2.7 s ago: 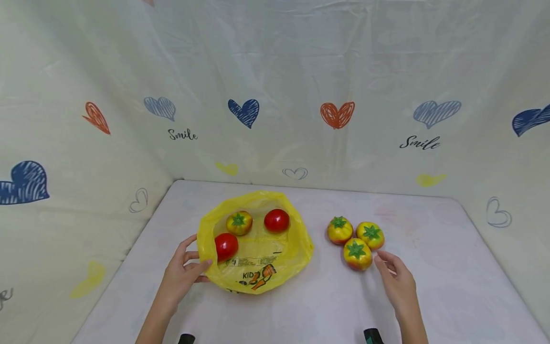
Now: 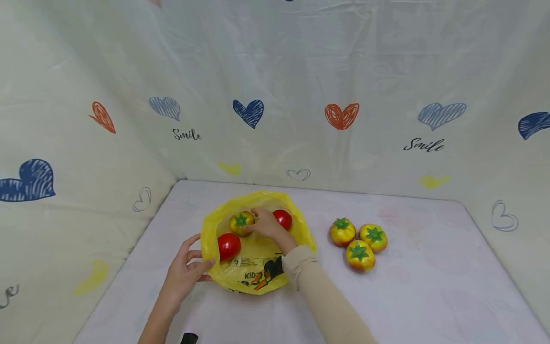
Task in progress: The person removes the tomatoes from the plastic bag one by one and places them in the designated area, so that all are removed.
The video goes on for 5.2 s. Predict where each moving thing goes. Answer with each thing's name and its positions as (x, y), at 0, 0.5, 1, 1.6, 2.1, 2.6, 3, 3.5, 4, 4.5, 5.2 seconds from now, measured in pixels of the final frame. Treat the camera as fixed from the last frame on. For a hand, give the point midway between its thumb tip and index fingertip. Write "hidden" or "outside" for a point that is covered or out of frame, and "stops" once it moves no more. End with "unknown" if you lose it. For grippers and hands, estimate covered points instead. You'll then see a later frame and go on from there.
red and yellow tomato: (242, 224) (242, 223) (242, 223) (242, 223) (245, 223) (247, 226) (255, 229) (275, 236) (305, 247) (344, 252) (383, 255)
right hand: (243, 220) (241, 221) (238, 222) (240, 221) (242, 221) (243, 226) (253, 229) (274, 236) (305, 247) (346, 253) (388, 256)

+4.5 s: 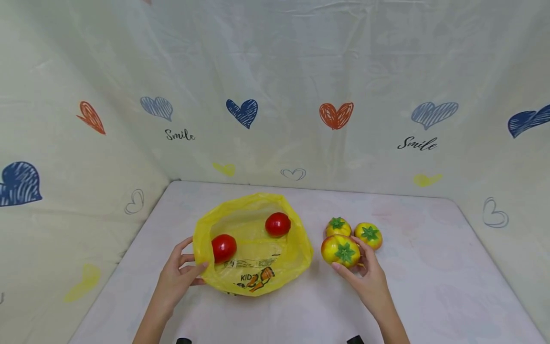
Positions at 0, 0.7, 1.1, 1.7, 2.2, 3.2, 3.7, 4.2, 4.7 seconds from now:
red and yellow tomato: (340, 251) (379, 254) (391, 256) (391, 261) stops
right hand: (342, 252) (383, 254) (395, 255) (396, 260) (392, 261) (404, 268) (358, 263) (315, 251) (281, 234)

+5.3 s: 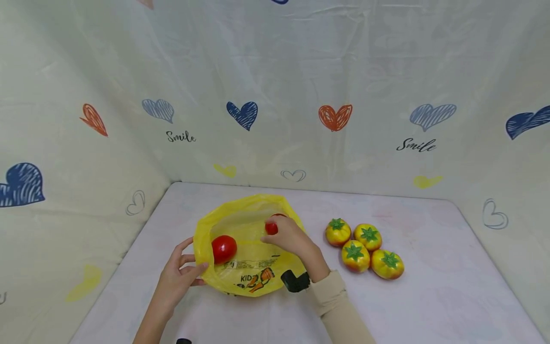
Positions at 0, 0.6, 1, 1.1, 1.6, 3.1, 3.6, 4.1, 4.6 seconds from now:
red and yellow tomato: (275, 225) (271, 225) (270, 223) (270, 223) hidden (269, 229) (267, 237) (265, 246) (262, 255)
right hand: (259, 232) (259, 228) (263, 225) (262, 224) (262, 219) (264, 228) (263, 235) (260, 246) (255, 255)

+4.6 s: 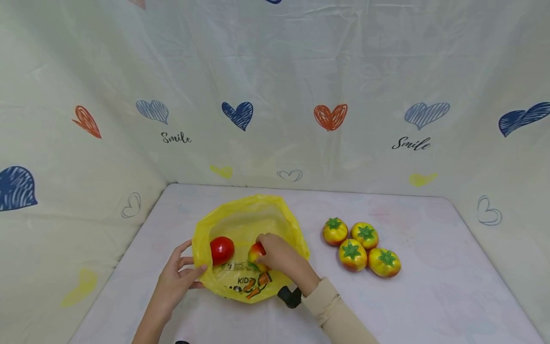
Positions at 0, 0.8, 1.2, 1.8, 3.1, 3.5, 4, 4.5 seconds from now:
red and yellow tomato: (260, 255) (264, 259) (278, 256) (313, 256) (387, 261) (410, 268) (421, 275) (418, 280)
right hand: (252, 255) (263, 253) (282, 250) (324, 251) (404, 260) (427, 266) (440, 273) (436, 277)

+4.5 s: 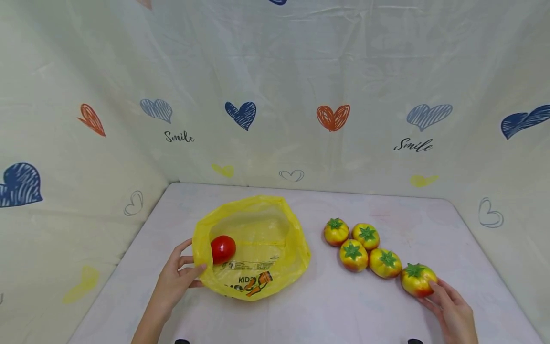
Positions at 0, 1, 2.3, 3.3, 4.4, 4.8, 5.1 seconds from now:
right hand: (437, 279) (452, 282) (311, 265) (237, 242) (214, 252) (209, 251) (209, 249)

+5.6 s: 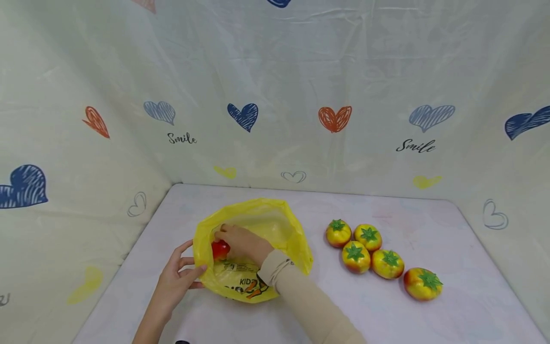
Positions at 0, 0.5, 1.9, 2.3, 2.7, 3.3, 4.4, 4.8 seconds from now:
red and yellow tomato: (221, 249) (226, 252) (253, 261) (258, 261) (262, 265) (269, 275) (300, 269) (313, 272)
right hand: (214, 251) (221, 256) (250, 266) (257, 266) (261, 268) (265, 275) (304, 268) (319, 271)

